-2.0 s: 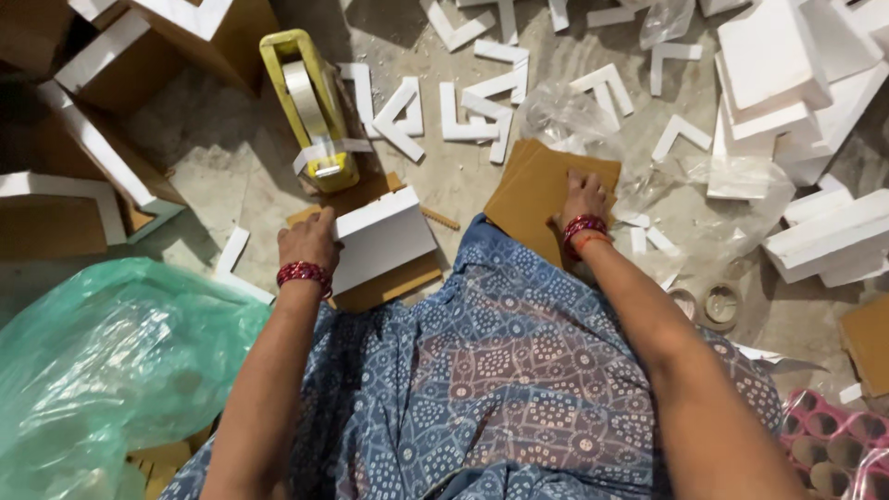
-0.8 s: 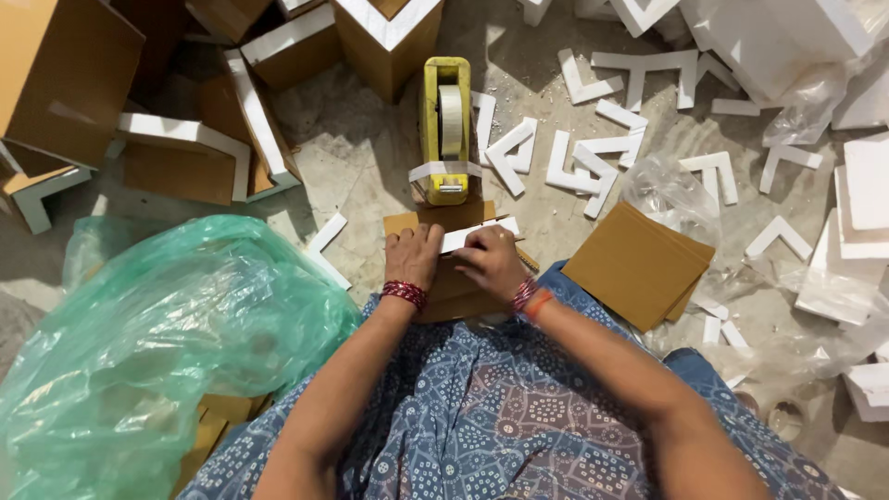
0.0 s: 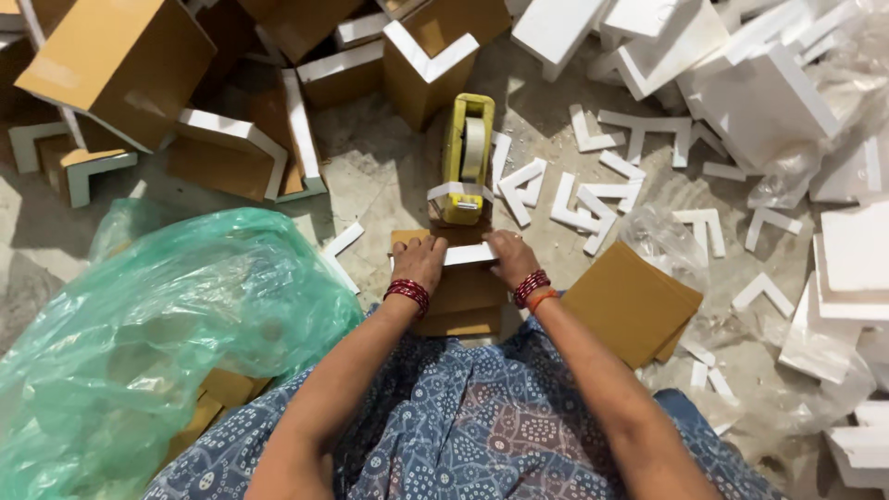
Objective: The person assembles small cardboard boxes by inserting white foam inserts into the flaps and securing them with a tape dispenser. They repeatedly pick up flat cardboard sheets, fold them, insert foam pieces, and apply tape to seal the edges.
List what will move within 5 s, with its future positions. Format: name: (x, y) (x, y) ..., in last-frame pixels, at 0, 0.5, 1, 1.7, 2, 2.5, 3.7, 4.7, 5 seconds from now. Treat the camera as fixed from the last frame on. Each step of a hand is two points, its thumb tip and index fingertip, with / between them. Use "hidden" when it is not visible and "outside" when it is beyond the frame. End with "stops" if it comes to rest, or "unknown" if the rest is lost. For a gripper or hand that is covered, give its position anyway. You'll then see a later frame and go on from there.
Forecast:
white L-shaped foam piece: (456, 257) (435, 256) (437, 258) (433, 258) (440, 252) (439, 264) (511, 257) (508, 270) (507, 270)
brown cardboard sheet: (458, 287) (444, 287) (443, 291) (443, 290) (446, 285) (444, 296) (507, 288) (498, 302) (494, 301)
left hand: (441, 262)/(444, 246) (451, 270)/(454, 251) (452, 268)/(455, 248) (445, 269)/(454, 247) (448, 261)/(462, 246) (455, 272)/(462, 253) (455, 262)/(468, 243) (464, 273)/(461, 253) (457, 272)/(461, 254)
right hand: (490, 266)/(483, 236) (487, 186)/(492, 195) (492, 285)/(487, 288) (501, 239)/(500, 236) (484, 232)/(486, 234) (489, 242)/(489, 239) (482, 285)/(477, 288) (477, 222)/(480, 225) (478, 231)/(482, 232)

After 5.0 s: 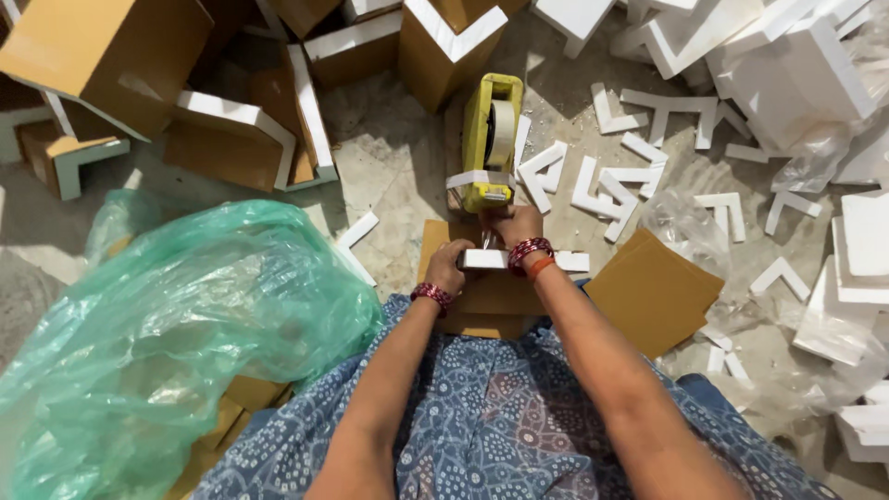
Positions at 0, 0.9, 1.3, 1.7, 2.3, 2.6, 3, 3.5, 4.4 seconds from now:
white L-shaped foam piece: (517, 261) (522, 266) (532, 234) (460, 249) (453, 238) (451, 240) (447, 248) (452, 239) (492, 231)
brown cardboard sheet: (503, 293) (514, 300) (534, 251) (463, 286) (461, 273) (456, 274) (457, 282) (456, 272) (487, 268)
left hand: (465, 262)/(470, 244) (474, 267)/(482, 244) (498, 241)/(487, 212) (461, 242)/(469, 240) (453, 244)/(471, 227) (451, 247)/(467, 229) (445, 254)/(465, 234) (452, 253)/(470, 236) (451, 237)/(460, 211)
right hand: (487, 221)/(490, 221) (512, 278)/(509, 251) (547, 240)/(565, 238) (547, 235)/(551, 231) (507, 270)/(503, 271) (487, 261)/(497, 259) (520, 234)/(517, 228) (491, 242)/(497, 242) (515, 227)/(518, 199)

